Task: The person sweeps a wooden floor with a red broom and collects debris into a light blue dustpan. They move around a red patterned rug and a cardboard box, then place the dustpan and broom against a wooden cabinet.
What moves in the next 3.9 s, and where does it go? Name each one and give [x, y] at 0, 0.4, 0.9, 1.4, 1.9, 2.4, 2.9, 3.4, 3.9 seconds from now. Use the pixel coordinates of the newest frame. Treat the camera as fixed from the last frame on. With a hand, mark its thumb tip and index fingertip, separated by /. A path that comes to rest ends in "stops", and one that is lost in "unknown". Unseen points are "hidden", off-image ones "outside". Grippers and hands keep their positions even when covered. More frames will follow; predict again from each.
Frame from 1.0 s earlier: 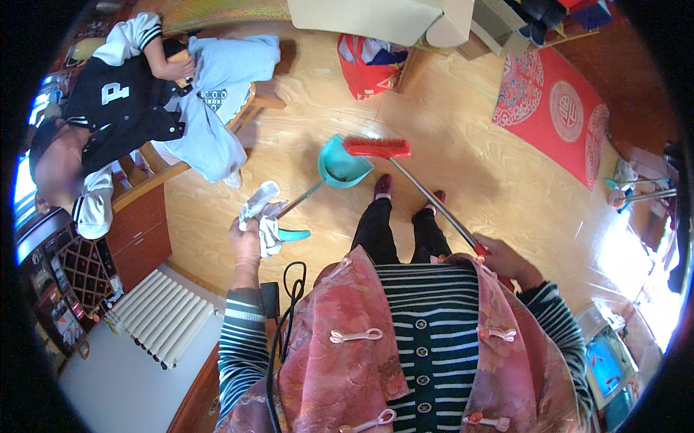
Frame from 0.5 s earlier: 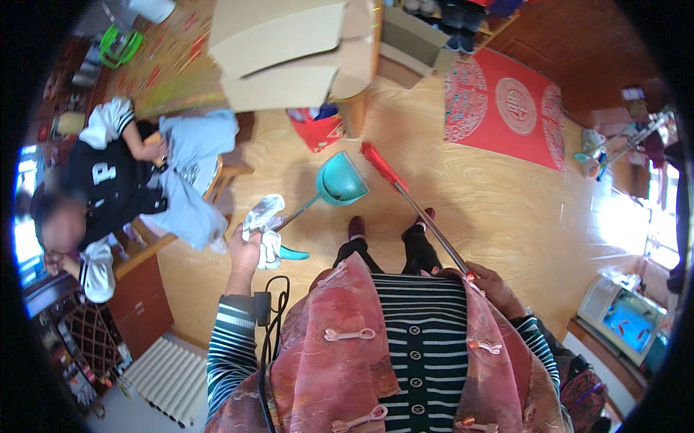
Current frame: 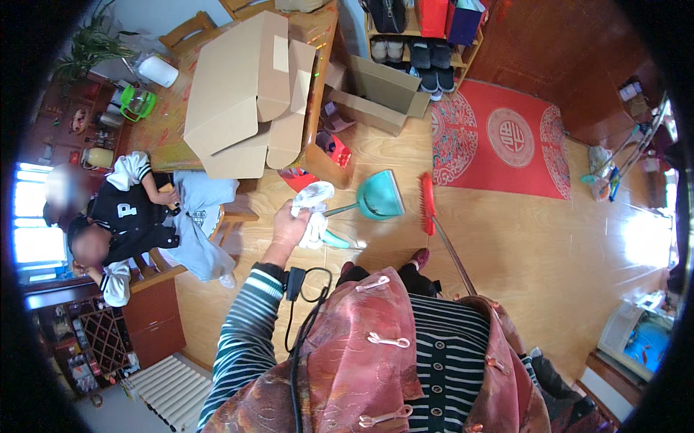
red broom with metal handle: [438, 226] [471, 213] [462, 156] [464, 132] [485, 123] [496, 123] [490, 133] [484, 123] [492, 137]
light blue long-handled dustpan: [377, 197] [395, 170] [403, 158] [403, 154] [405, 149] [405, 144] stops
crumpled white cloth: [312, 210] [362, 163] [381, 117] [386, 95] [373, 90] [346, 30] [311, 16] stops
left hand: [307, 209]/[301, 202] [355, 158]/[347, 152] [378, 115]/[370, 109] [378, 94]/[369, 94] [340, 87]/[349, 87] [328, 27]/[323, 26] [323, 30]/[315, 36] [368, 76]/[364, 77] [387, 111]/[378, 97]
right hand: [481, 308]/[474, 308] [505, 279]/[501, 280] [504, 185]/[499, 193] [516, 159]/[510, 166] [537, 128]/[537, 138] [534, 136]/[533, 144] [525, 135]/[522, 145] [529, 137]/[524, 147] [531, 140]/[522, 145]

